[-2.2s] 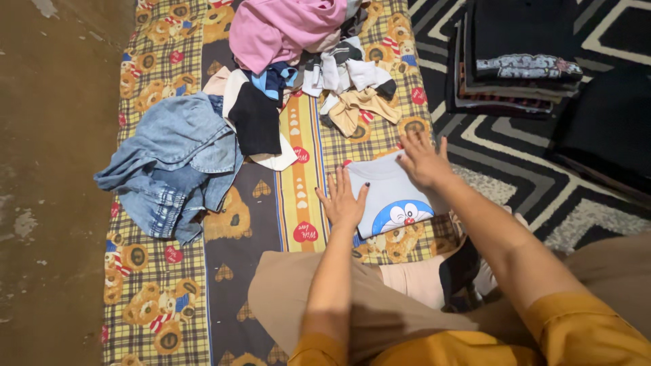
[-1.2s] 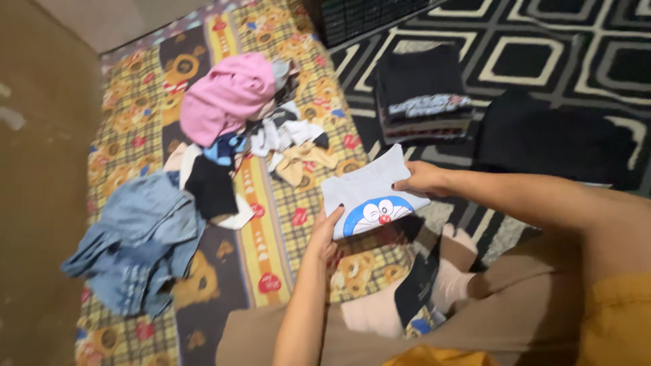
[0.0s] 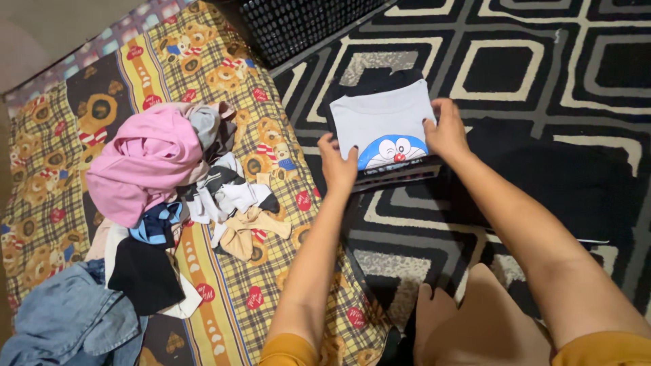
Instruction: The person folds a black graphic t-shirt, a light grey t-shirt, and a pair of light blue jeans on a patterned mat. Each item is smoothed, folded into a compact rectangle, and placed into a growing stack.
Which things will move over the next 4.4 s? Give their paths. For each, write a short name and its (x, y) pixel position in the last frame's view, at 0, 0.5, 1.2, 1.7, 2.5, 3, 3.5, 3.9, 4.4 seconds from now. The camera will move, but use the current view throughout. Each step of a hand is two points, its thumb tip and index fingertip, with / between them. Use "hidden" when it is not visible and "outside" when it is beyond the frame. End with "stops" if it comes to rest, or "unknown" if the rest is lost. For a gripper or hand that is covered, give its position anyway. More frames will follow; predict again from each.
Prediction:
light blue jeans with embroidered hearts: (69, 317) (69, 317) (69, 317) (69, 317) (56, 337) outside (266, 337) (295, 291) (305, 280)
left hand: (354, 147)/(333, 134) (372, 165)/(359, 144) (248, 312)/(205, 304) (245, 329)/(204, 314) (236, 319)/(191, 311) outside/(166, 356) outside/(159, 357) outside/(178, 352) (177, 352)/(157, 357)
right hand: (426, 120)/(435, 104) (395, 145)/(395, 122) (296, 234)/(277, 223) (246, 267)/(228, 262) (85, 298)/(77, 296) (54, 269)/(53, 275) (322, 267)/(314, 255) (411, 285)/(400, 270) (379, 279)/(368, 261)

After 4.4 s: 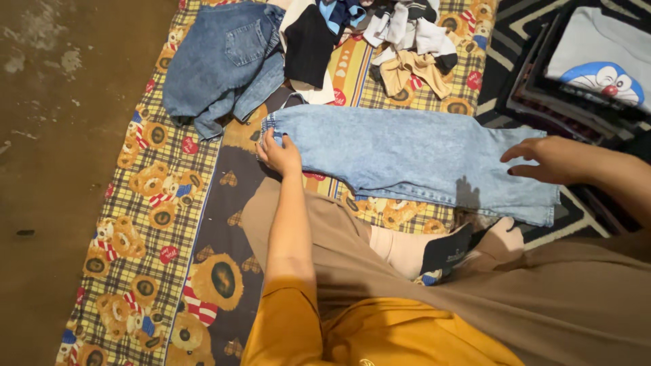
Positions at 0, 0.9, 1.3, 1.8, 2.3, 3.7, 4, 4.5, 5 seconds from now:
light blue jeans with embroidered hearts: (407, 158) (412, 159) (417, 163) (415, 166) (412, 157) (363, 102) (363, 95) (379, 78) (368, 123)
left hand: (285, 137)/(271, 129) (308, 131)/(308, 117) (288, 149)/(290, 138) (291, 172)/(284, 179) (293, 161)/(262, 139) (264, 150)/(264, 155) (246, 134)/(246, 137) (203, 78)/(215, 72) (232, 147)/(232, 141)
right hand: (512, 174)/(505, 160) (480, 166)/(473, 155) (479, 157)/(467, 125) (477, 195)/(448, 159) (445, 164)/(454, 116) (465, 165)/(459, 153) (479, 155)/(475, 151) (582, 118)/(577, 104) (498, 218)/(487, 208)

